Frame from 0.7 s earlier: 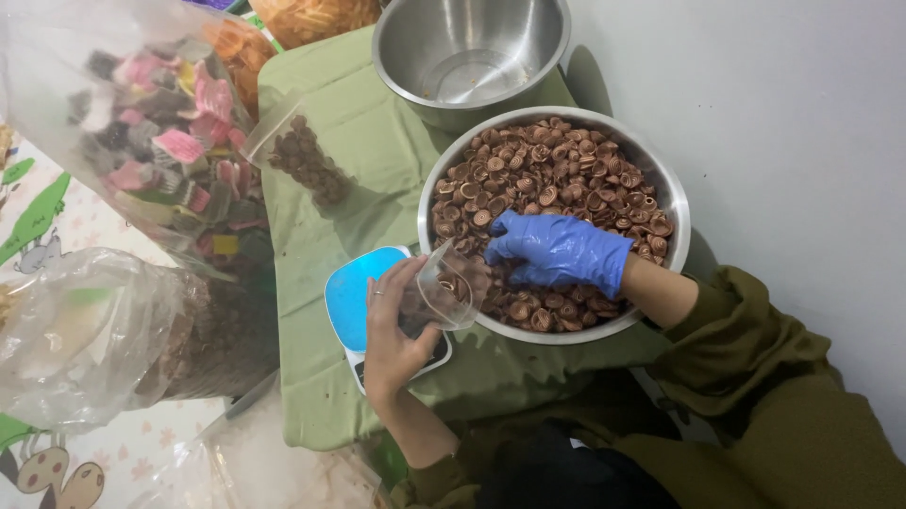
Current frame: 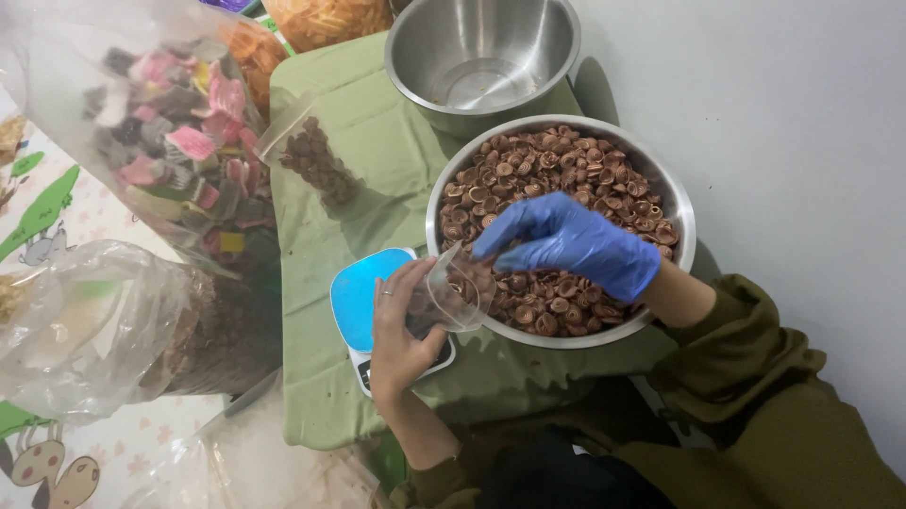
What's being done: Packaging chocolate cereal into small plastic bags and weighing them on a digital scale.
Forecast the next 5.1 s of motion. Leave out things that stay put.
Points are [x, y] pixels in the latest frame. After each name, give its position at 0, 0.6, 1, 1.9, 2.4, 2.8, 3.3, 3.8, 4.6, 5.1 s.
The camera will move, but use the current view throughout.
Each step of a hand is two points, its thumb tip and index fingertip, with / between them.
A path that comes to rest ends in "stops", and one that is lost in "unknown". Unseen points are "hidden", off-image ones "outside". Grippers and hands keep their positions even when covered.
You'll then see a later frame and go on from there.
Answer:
small clear plastic bag of chocolate cereal: [447, 294] [444, 297] [447, 298] [451, 297] [445, 298] [445, 298] [446, 298] [449, 297] [373, 291] [372, 286]
left hand: [442, 328]/[437, 262] [443, 329]/[439, 261] [443, 330]/[439, 263] [446, 331]/[440, 265] [442, 328]/[438, 262] [441, 327]/[435, 263] [443, 332]/[438, 265] [445, 327]/[438, 264] [412, 306]/[337, 264] [428, 302]/[329, 261]
right hand: [495, 262]/[481, 249] [474, 288]/[462, 275] [483, 265]/[466, 257] [499, 255]/[490, 243] [495, 285]/[481, 271] [506, 240]/[491, 223] [522, 279]/[517, 269] [507, 247]/[490, 219] [496, 243]/[491, 229] [501, 252]/[488, 231]

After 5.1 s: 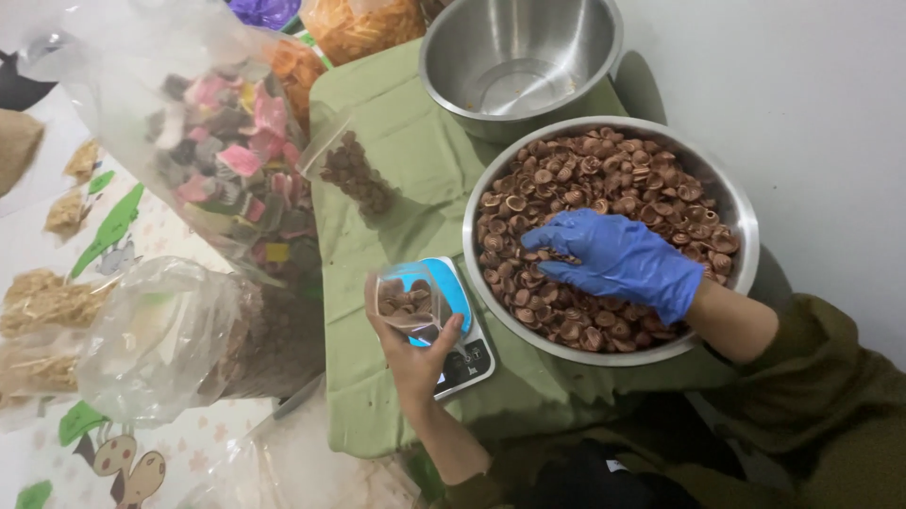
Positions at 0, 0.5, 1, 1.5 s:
small clear plastic bag of chocolate cereal: [408, 301] [383, 311] stops
left hand: [464, 316]/[366, 277] [439, 315]/[317, 308] [412, 355]/[315, 314] [412, 386]/[261, 373]
right hand: [539, 265]/[525, 243] [540, 286]/[521, 252] stops

